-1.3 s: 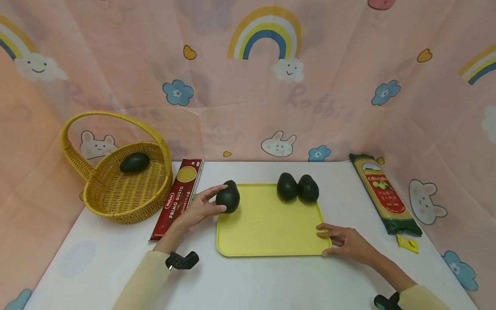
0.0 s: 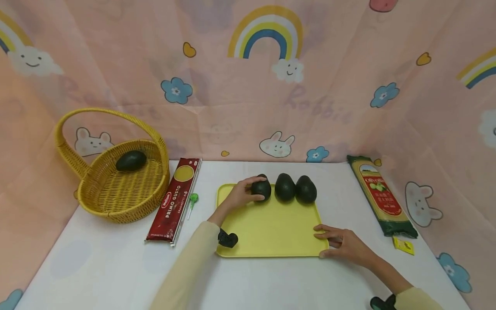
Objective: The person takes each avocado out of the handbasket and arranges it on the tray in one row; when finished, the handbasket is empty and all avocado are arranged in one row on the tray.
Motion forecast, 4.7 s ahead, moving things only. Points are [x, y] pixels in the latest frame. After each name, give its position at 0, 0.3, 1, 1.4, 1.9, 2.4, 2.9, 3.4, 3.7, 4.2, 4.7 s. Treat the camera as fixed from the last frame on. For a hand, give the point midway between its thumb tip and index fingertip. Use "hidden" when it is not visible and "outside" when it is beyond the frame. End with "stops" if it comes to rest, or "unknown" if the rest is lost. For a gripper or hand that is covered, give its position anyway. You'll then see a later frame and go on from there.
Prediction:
left hand: [271, 188] [265, 189] [268, 189] [269, 188] [262, 185] [230, 176] [162, 169] [131, 160] [127, 163] [134, 157] [145, 156]

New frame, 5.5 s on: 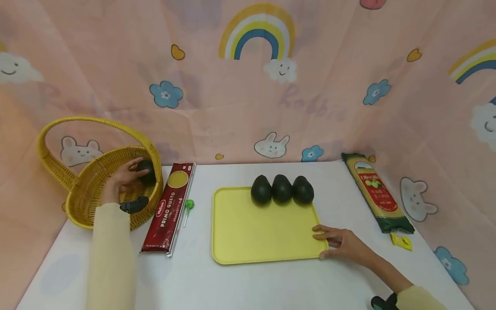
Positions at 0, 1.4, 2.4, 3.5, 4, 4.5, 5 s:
dark green avocado: [146, 172] [145, 179] [145, 179] [133, 182] [136, 189] [148, 195] [169, 196]
left hand: [154, 164] [156, 168] [155, 169] [143, 172] [146, 179] [158, 184] [180, 187]

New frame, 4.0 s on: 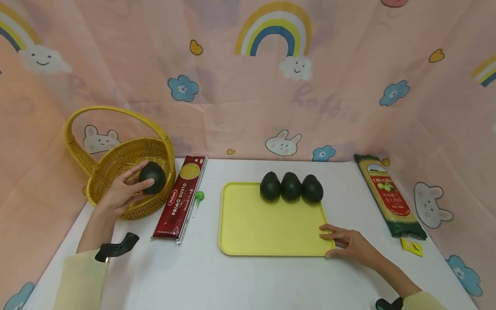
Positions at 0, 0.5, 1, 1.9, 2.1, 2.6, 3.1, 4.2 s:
dark green avocado: [152, 178] [163, 184] [183, 186] [224, 189] [230, 188] [238, 187] [247, 186] hidden
left hand: [161, 170] [172, 175] [192, 179] [232, 183] [238, 182] [247, 182] [257, 181] unknown

